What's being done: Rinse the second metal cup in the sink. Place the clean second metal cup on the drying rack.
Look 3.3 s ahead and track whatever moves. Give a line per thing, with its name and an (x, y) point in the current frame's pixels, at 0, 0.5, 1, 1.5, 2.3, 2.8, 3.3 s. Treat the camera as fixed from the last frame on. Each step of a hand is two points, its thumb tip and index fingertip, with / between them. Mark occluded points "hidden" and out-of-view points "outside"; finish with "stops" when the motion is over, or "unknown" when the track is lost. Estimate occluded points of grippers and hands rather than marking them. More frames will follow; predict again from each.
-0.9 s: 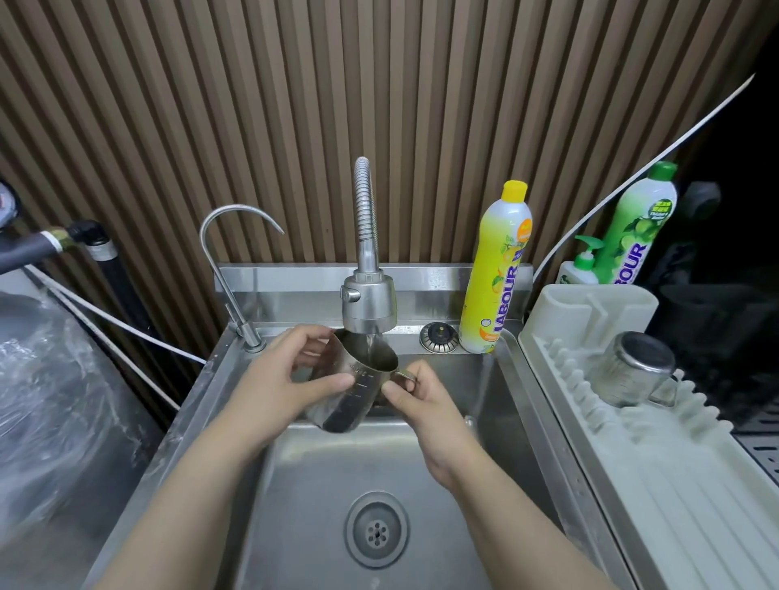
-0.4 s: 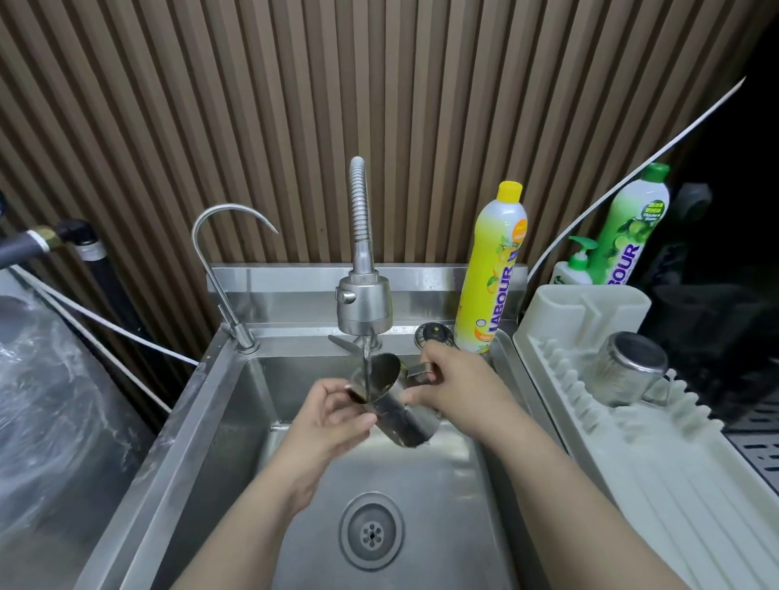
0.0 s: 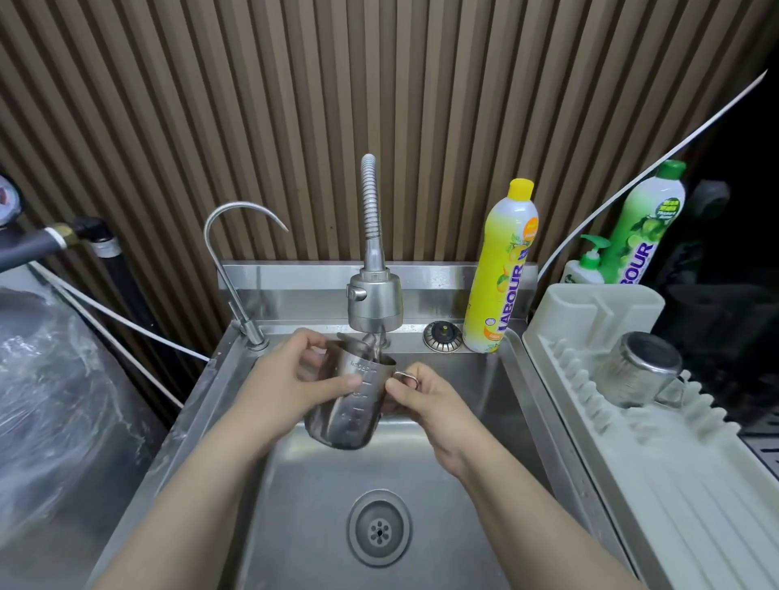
stainless steel measuring cup with handle: (349, 394) (389, 378) (373, 420) (381, 389) (385, 560) (550, 437) (690, 429)
left hand: (366, 387)/(339, 351) (386, 415)/(367, 374) (374, 410)/(333, 388) (378, 415)/(363, 368) (379, 526)/(371, 533) (547, 436)/(537, 412) (686, 398)/(674, 398)
right hand: (376, 388)/(408, 392) (407, 391)/(418, 372) (390, 388)/(422, 382) (404, 403)/(429, 395) (402, 524)/(410, 529) (576, 451)/(580, 416) (733, 408)/(706, 413)

